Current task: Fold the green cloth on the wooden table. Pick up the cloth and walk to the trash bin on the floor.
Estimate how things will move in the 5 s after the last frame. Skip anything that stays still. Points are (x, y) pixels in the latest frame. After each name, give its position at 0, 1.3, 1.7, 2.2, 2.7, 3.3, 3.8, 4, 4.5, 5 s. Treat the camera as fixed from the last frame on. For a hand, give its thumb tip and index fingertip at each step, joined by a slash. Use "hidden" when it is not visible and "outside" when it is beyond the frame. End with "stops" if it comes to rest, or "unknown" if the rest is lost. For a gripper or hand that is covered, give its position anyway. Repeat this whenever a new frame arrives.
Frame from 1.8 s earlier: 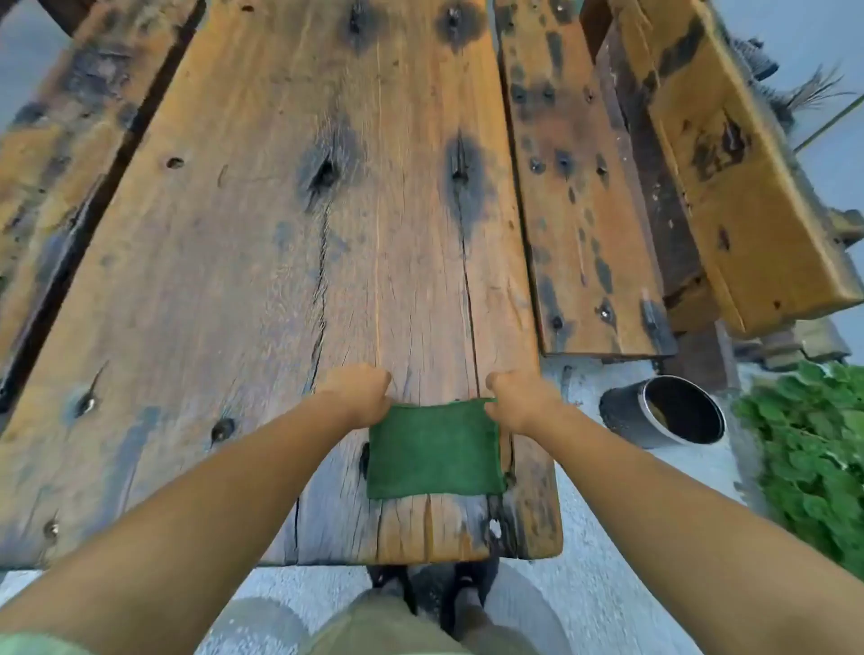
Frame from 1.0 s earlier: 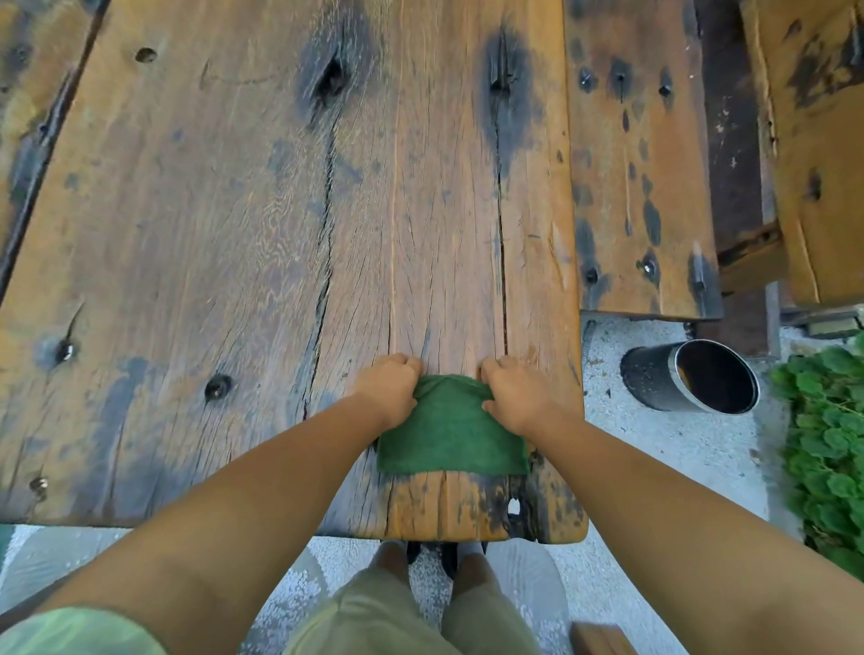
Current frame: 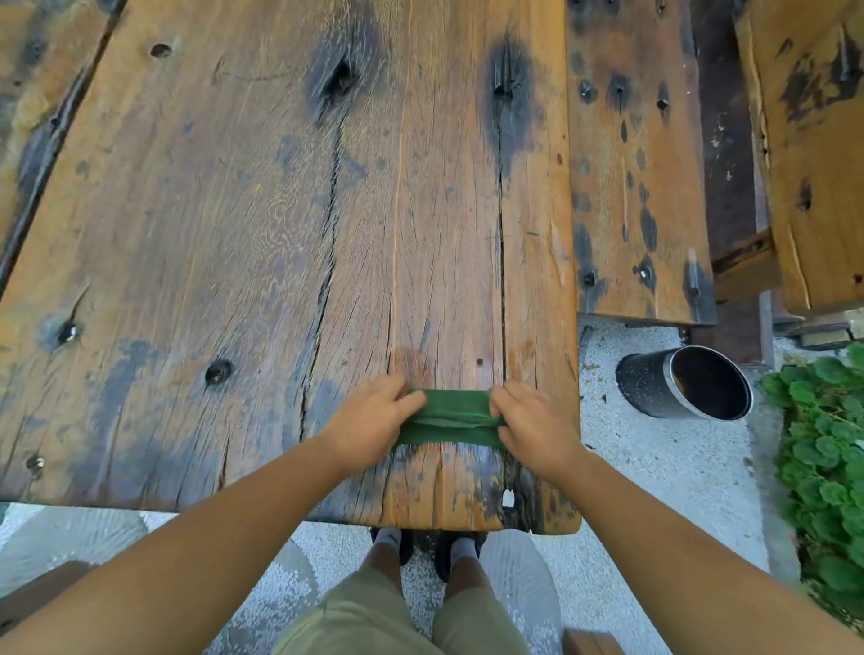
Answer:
green cloth: (452, 417) (444, 419) (440, 416) (399, 416) (410, 415) (412, 426) (460, 351) (556, 295) outside outside
left hand: (389, 415)/(411, 406) (477, 487)/(466, 415) (450, 442)/(454, 408) (394, 404)/(391, 416) (383, 422)/(369, 420) (397, 433)/(391, 425) (444, 349)/(433, 340) (536, 285)/(540, 288) outside outside
right hand: (512, 426)/(499, 416) (505, 412)/(511, 392) (488, 414)/(498, 416) (415, 378)/(403, 398) (435, 377)/(424, 378) (419, 431)/(421, 417) (459, 356)/(475, 346) (553, 296)/(568, 286) outside outside

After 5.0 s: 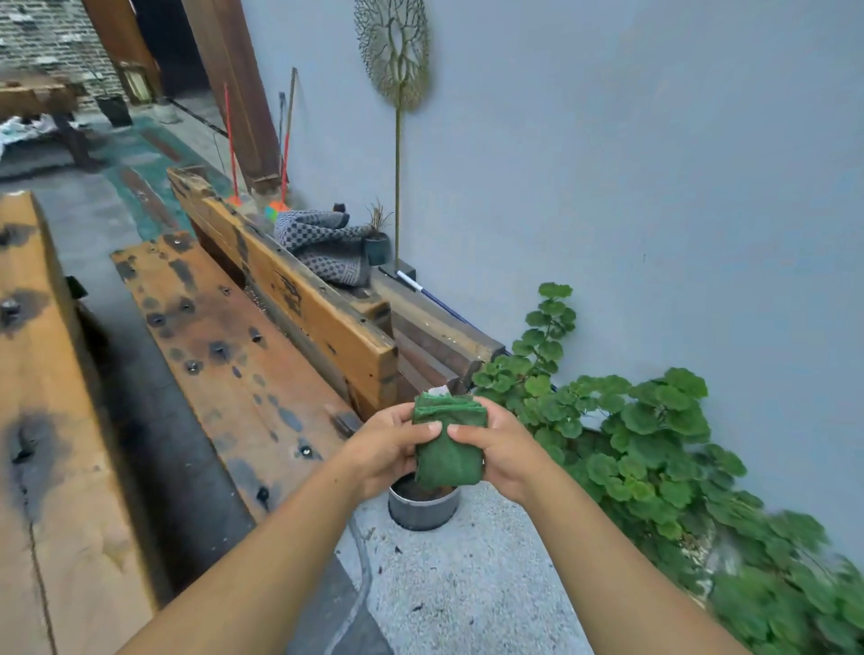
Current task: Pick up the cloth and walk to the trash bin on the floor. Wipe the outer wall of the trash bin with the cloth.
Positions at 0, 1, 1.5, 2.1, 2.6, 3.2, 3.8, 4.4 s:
green cloth: (450, 442) (456, 483) (455, 507) (453, 511) (458, 514) (455, 502) (439, 508) (456, 517)
black trash bin with metal rim: (423, 502) (423, 502) (423, 502) (423, 502) (426, 487) (435, 519) (439, 527) (431, 523)
left hand: (442, 432)/(451, 414) (448, 474)/(456, 463) (449, 501)/(457, 491) (443, 497)/(441, 495) (429, 501)/(424, 499) (428, 471)/(420, 480) (442, 487)/(444, 501) (432, 497)/(426, 502)
right hand: (448, 436)/(447, 413) (452, 480)/(453, 468) (452, 505)/(452, 493) (447, 507)/(448, 498) (452, 510)/(455, 501) (450, 494)/(456, 487) (433, 497)/(442, 493) (449, 510)/(458, 505)

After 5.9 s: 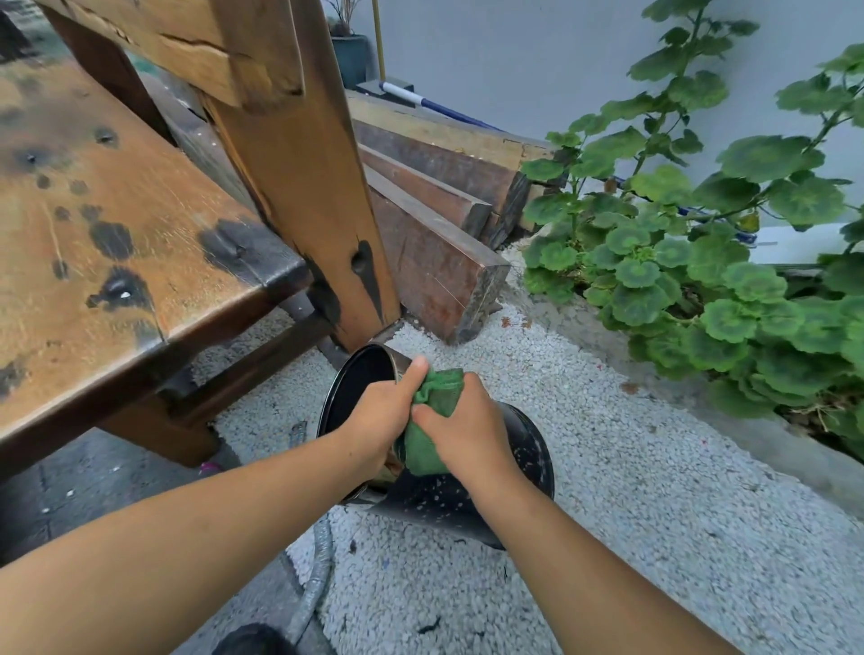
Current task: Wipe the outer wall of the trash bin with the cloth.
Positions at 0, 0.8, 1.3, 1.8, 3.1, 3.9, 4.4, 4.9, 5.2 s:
green cloth: (431, 423) (514, 460) (542, 466) (568, 415) (506, 419) (542, 433) (464, 399) (433, 408) (449, 415)
black trash bin with metal rim: (439, 475) (430, 451) (422, 454) (433, 467) (450, 462) (446, 457) (443, 469) (439, 473) (435, 473)
left hand: (426, 357)/(447, 396) (420, 389)/(411, 407) (399, 380)/(372, 398) (401, 365)/(394, 380) (440, 363)/(422, 379) (430, 422)/(412, 415) (424, 360)/(429, 378) (418, 345)/(444, 374) (438, 358)/(425, 390)
right hand: (415, 401)/(442, 392) (503, 441)/(525, 437) (529, 441)/(531, 441) (555, 390)/(560, 386) (491, 397)/(508, 392) (529, 415)/(545, 414) (452, 368)/(471, 364) (418, 384)/(451, 370) (438, 392)/(464, 389)

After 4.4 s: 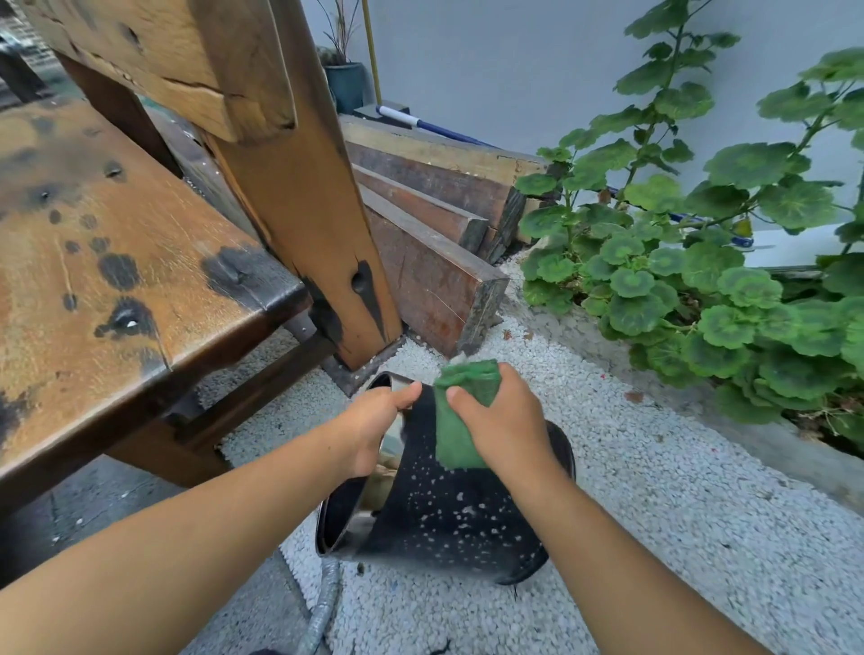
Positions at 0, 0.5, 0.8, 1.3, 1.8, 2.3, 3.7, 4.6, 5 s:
green cloth: (463, 415) (433, 424) (450, 430) (504, 435) (518, 431) (435, 424) (485, 459) (436, 439) (403, 468)
black trash bin with metal rim: (445, 486) (441, 490) (437, 490) (426, 473) (433, 467) (428, 509) (419, 502) (422, 509) (435, 516)
left hand: (423, 377)/(429, 394) (416, 362)/(444, 390) (437, 375)/(425, 406) (400, 362)/(383, 397) (405, 412)/(404, 427) (377, 387)/(377, 407) (382, 408)/(377, 429) (383, 409)/(397, 420) (383, 397)/(415, 428)
right hand: (450, 384)/(469, 379) (418, 400)/(450, 385) (438, 408)/(464, 404) (497, 413)/(517, 410) (514, 411)/(533, 408) (426, 401)/(443, 399) (480, 441)/(501, 433) (423, 416)/(443, 409) (389, 449)/(417, 432)

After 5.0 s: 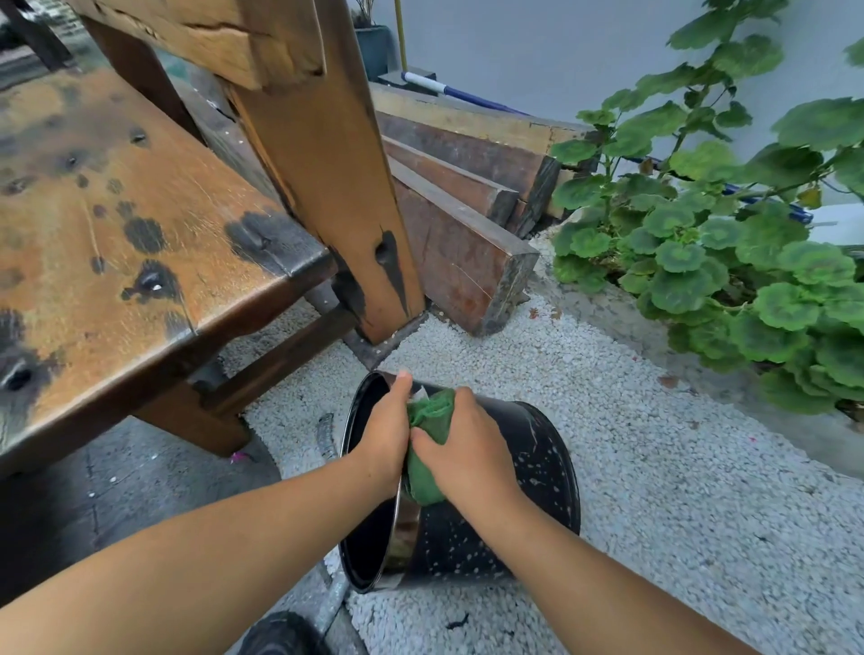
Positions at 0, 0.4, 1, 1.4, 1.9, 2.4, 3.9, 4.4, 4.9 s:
green cloth: (428, 443) (442, 451) (516, 466) (544, 473) (478, 416) (430, 445) (525, 440) (428, 409) (442, 420)
black trash bin with metal rim: (459, 493) (447, 486) (437, 487) (445, 492) (446, 476) (456, 479) (440, 471) (446, 470) (428, 457)
left hand: (409, 370)/(440, 403) (412, 397)/(404, 398) (394, 404)/(394, 406) (422, 504)/(431, 479) (406, 381)/(402, 387) (408, 363)/(454, 404) (402, 417)/(413, 408) (407, 363)/(421, 374) (383, 362)/(374, 364)
right hand: (414, 423)/(443, 407) (431, 432)/(458, 420) (506, 447)/(529, 440) (536, 454)/(558, 449) (460, 387)/(481, 378) (409, 419)/(448, 406) (509, 405)/(526, 405) (408, 390)/(435, 369) (423, 399)/(456, 384)

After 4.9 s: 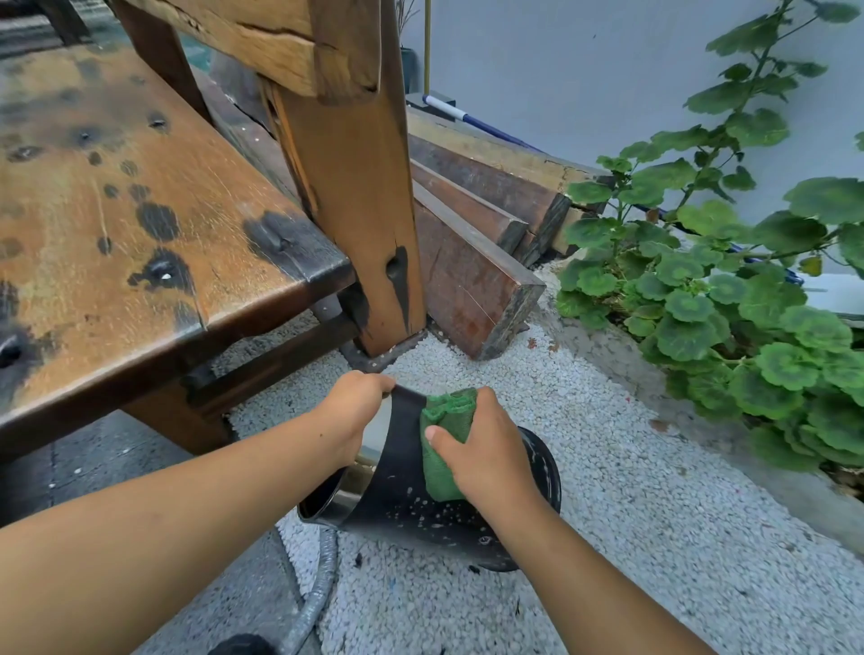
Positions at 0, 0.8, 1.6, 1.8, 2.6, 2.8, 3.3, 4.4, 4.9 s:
green cloth: (447, 443) (525, 464) (543, 446) (545, 447) (455, 431) (476, 437) (523, 453) (421, 448) (435, 460)
black trash bin with metal rim: (425, 479) (425, 464) (431, 488) (438, 500) (451, 495) (448, 487) (437, 479) (437, 508) (429, 502)
left hand: (390, 378)/(378, 378) (387, 363)/(389, 366) (387, 393)/(403, 404) (401, 394)/(400, 398) (466, 385)/(440, 391) (452, 405)/(444, 398) (427, 396)/(427, 402) (407, 373)/(436, 409) (414, 403)/(419, 414)
right hand: (430, 420)/(464, 408) (512, 444)/(538, 438) (527, 424)/(549, 420) (541, 425)/(561, 423) (448, 407)/(472, 405) (468, 415)/(494, 411) (519, 434)/(541, 428) (412, 425)/(439, 416) (426, 437)/(454, 426)

